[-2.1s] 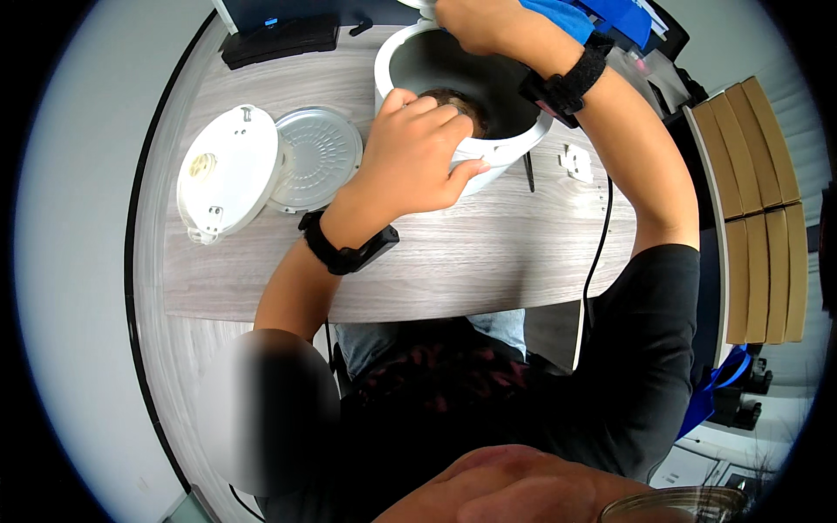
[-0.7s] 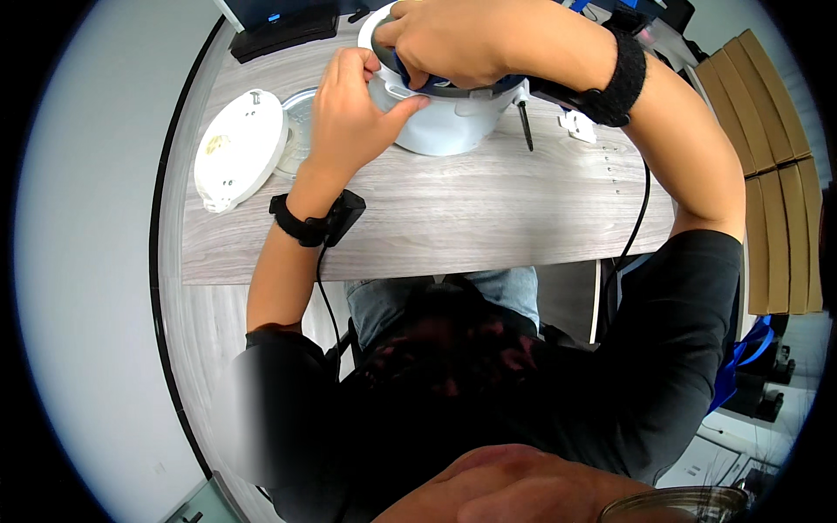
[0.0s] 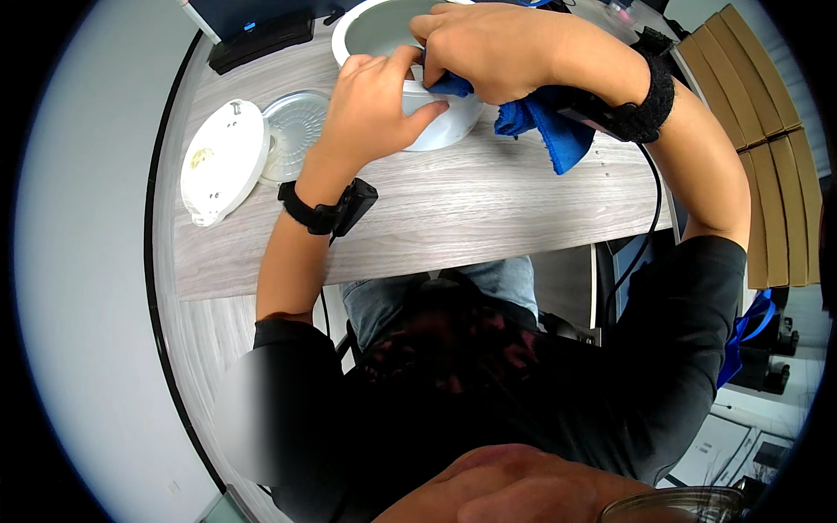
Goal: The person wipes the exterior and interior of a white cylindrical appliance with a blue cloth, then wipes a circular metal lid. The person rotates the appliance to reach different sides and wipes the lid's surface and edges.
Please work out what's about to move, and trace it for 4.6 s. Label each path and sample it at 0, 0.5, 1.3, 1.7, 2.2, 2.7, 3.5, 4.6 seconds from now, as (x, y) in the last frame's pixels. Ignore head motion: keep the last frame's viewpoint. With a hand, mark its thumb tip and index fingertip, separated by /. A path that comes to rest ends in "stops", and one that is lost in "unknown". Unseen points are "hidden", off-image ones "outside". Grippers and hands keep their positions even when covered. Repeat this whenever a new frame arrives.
blue cloth: (536, 120) (546, 121) (532, 128) (540, 123) (539, 69) (528, 52) (532, 48) (561, 93)
left hand: (442, 109)/(426, 71) (441, 109)/(424, 75) (444, 109)/(424, 85) (441, 112)/(418, 92) stops
right hand: (464, 80)/(434, 77) (497, 80)/(459, 82) (532, 93)/(487, 67) (537, 87)/(502, 60) (522, 27)/(484, 12) (491, 4)/(459, 2) (491, 5)/outside (548, 46)/(506, 30)

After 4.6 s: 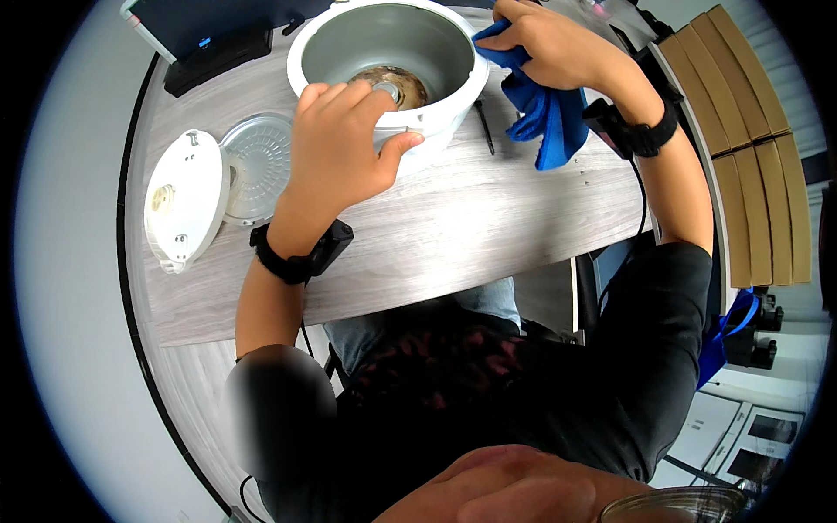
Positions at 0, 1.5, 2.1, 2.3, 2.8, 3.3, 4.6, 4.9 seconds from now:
blue cloth: (541, 105) (427, 193) (427, 198) (460, 180) (450, 189) (430, 206) (467, 174) (492, 137)
left hand: (415, 141)/(388, 116) (391, 118)/(381, 115) (395, 121)/(379, 117) (394, 125)/(381, 116) (394, 126)/(379, 117) (394, 122)/(380, 116) (381, 131)/(366, 120) (306, 32)/(285, 1)
right hand: (527, 53)/(480, 37) (427, 165)/(415, 154) (429, 166)/(417, 148) (467, 142)/(463, 123) (454, 162)/(444, 129) (431, 162)/(413, 125) (475, 138)/(455, 103) (495, 96)/(504, 54)

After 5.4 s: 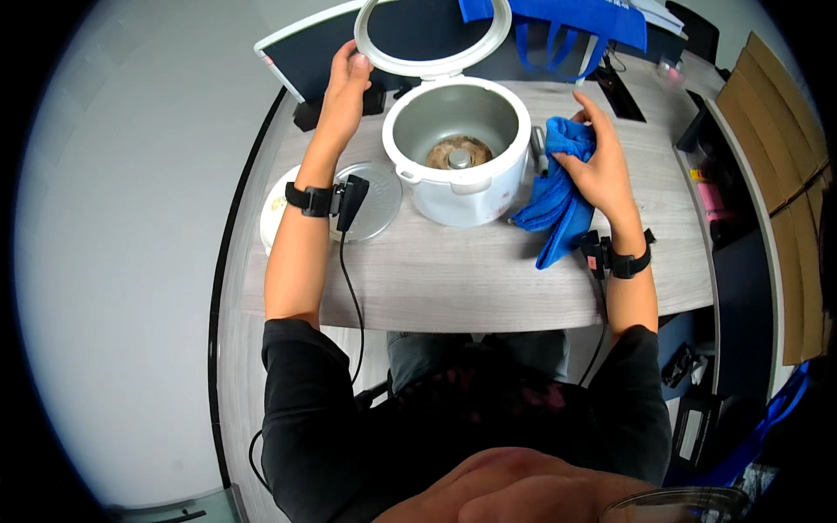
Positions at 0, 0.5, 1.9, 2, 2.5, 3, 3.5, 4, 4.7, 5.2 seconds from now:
white rice cooker: (456, 148) (459, 152) (445, 125) (440, 132) (422, 166) stops
blue cloth: (558, 191) (552, 225) (488, 212) (482, 213) (479, 199) (479, 202) (506, 206) (475, 216) (482, 200) (502, 220)
round metal lid plate: (366, 200) (366, 200) (366, 200) (366, 200) (357, 203) (397, 229) (428, 251) (430, 251) (437, 249) (440, 249)
left hand: (360, 51)/(356, 43) (415, 158)/(382, 110) (425, 118)/(392, 86) (421, 147)/(389, 113) (389, 235)/(375, 204) (413, 292)/(422, 256) (421, 283)/(404, 230) (427, 289)/(405, 222) (431, 283)/(403, 222) (430, 282)/(409, 218)
right hand: (558, 156)/(573, 94) (549, 193)/(546, 121) (457, 188)/(448, 153) (454, 209)/(433, 176) (465, 242)/(422, 223) (465, 212)/(421, 212) (477, 243)/(449, 238) (435, 269)/(429, 271) (428, 238)/(422, 235) (474, 277)/(461, 282)

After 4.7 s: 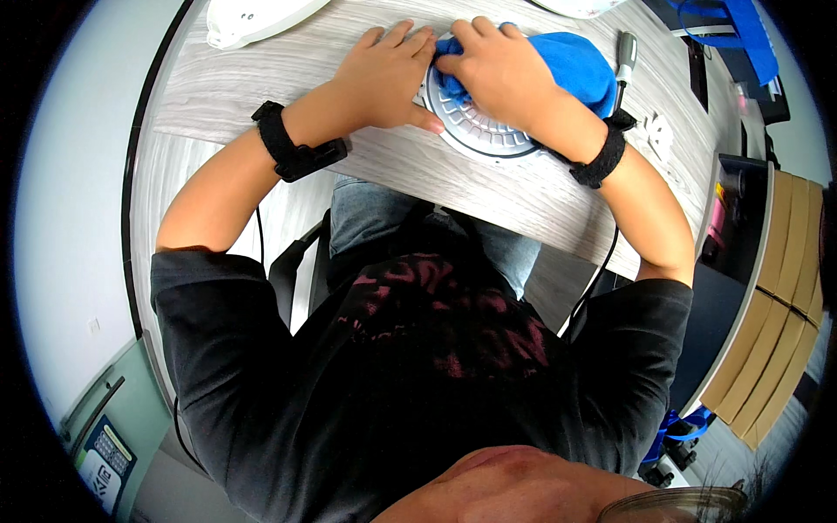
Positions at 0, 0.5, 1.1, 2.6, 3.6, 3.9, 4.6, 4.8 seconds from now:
blue cloth: (556, 68) (577, 107) (580, 64) (602, 54) (614, 75) (619, 106) (645, 98) (647, 120)
round metal lid plate: (489, 97) (491, 99) (505, 99) stops
left hand: (434, 129)/(427, 40) (431, 128)/(437, 38) (438, 103)/(424, 61) (431, 127)/(435, 93) (437, 144)/(479, 96) (436, 143)/(477, 96) (433, 139)/(472, 92) (432, 133)/(472, 90)
right hand: (460, 73)/(452, 66) (507, 151)/(484, 147) (487, 70)/(465, 62) (520, 36)/(519, 30) (536, 47)/(537, 37) (568, 69)/(560, 46) (566, 92)/(564, 91) (569, 113)/(558, 108)

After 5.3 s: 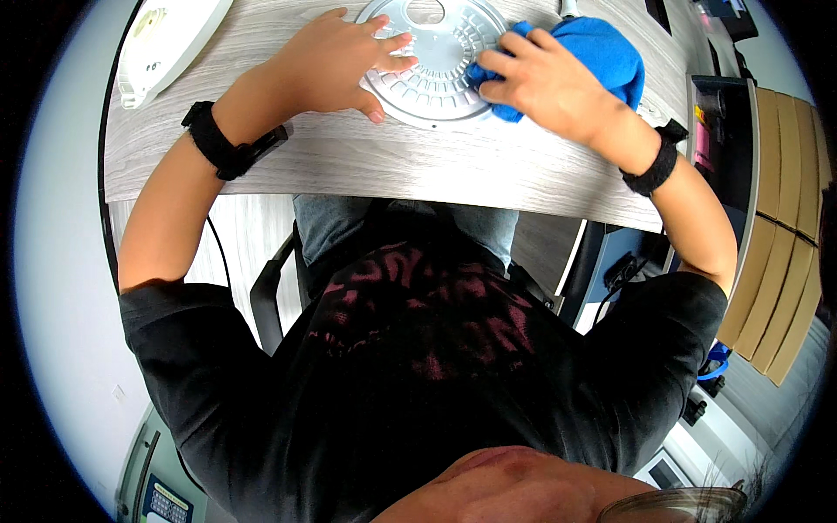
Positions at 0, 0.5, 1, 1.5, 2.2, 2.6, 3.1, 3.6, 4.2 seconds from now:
blue cloth: (588, 60) (561, 93) (572, 73) (540, 73) (534, 54) (503, 38) (498, 16) (501, 29) (510, 13)
round metal lid plate: (432, 55) (435, 53) (429, 37) (426, 34) (428, 32) (424, 35) (424, 46) (424, 36) (428, 46)
left hand: (367, 120)/(400, 61) (369, 109)/(400, 62) (373, 89)/(385, 64) (372, 86)/(381, 65) (363, 80)/outside (369, 101)/outside (373, 104)/(358, 3) (370, 96)/outside (366, 94)/(359, 0)
right hand: (501, 91)/(484, 87) (464, 113)/(454, 105) (469, 90)/(460, 85) (453, 90)/(423, 82) (442, 79)/(420, 78) (409, 78)/(399, 78) (392, 28)/(392, 18) (408, 67)/(396, 54) (412, 42)/(403, 35)

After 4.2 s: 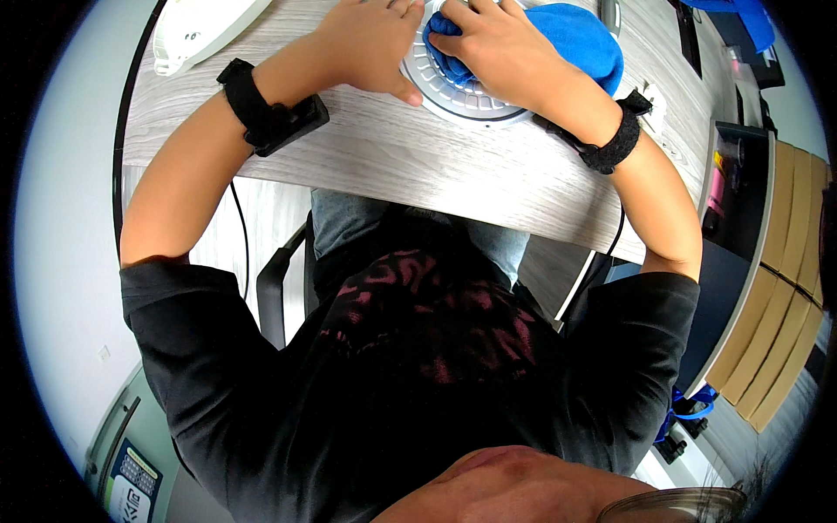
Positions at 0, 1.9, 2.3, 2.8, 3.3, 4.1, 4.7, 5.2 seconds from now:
blue cloth: (556, 42) (605, 41) (607, 38) (622, 79) (562, 90) (621, 46) (608, 62) (541, 64)
left hand: (403, 99)/(409, 4) (394, 95)/(422, 9) (393, 94)/(422, 9) (395, 101)/(419, 8) (393, 98)/(416, 9) (393, 97)/(421, 10) (393, 95)/(424, 7) (391, 96)/outside
right hand: (457, 55)/(449, 47) (505, 24)/(503, 20) (496, 16)/(500, 14) (546, 83)/(525, 70) (470, 122)/(462, 118) (515, 29)/(520, 31) (519, 58)/(503, 56) (435, 94)/(424, 86)

